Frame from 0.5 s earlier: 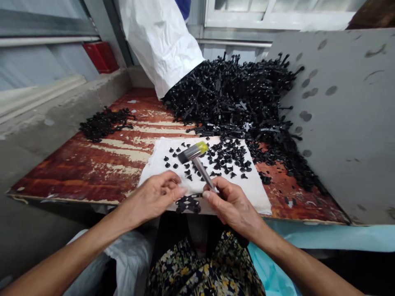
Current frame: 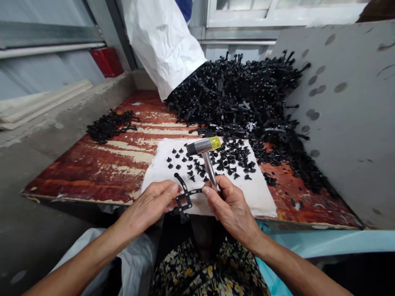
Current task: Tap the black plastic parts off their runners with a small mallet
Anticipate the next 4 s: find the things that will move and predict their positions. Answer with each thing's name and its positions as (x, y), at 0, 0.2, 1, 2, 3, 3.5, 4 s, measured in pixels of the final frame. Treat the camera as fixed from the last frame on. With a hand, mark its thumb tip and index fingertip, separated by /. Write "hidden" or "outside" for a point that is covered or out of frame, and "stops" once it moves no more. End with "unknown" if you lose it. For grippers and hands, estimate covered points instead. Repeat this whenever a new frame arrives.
small mallet with yellow and black head: (210, 169) (198, 172) (221, 175) (219, 176) (196, 151) (197, 163) (295, 182)
black plastic cross-shaped runner: (184, 200) (183, 192) (173, 176) (171, 177) (169, 178) (170, 178) hidden
left hand: (185, 181)/(182, 196) (194, 180)/(184, 191) (181, 168)/(173, 177) (177, 169)/(169, 178) (180, 171)/(168, 178) (180, 171)/(168, 179) unknown
right hand: (203, 187)/(206, 194) (200, 188)/(200, 194) (220, 190)/(216, 194) (222, 191)/(213, 188) (213, 175)/(195, 155) (214, 179)/(196, 162) (293, 175)/(285, 172)

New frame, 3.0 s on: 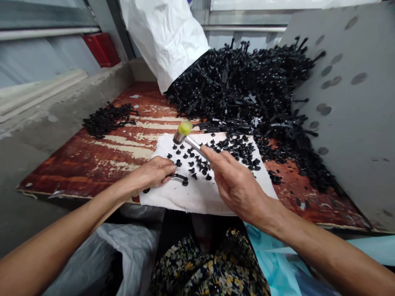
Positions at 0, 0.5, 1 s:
small mallet with yellow and black head: (197, 148) (198, 161) (304, 182)
right hand: (216, 174)/(196, 152) (217, 178)/(198, 159) (303, 175)/(292, 171)

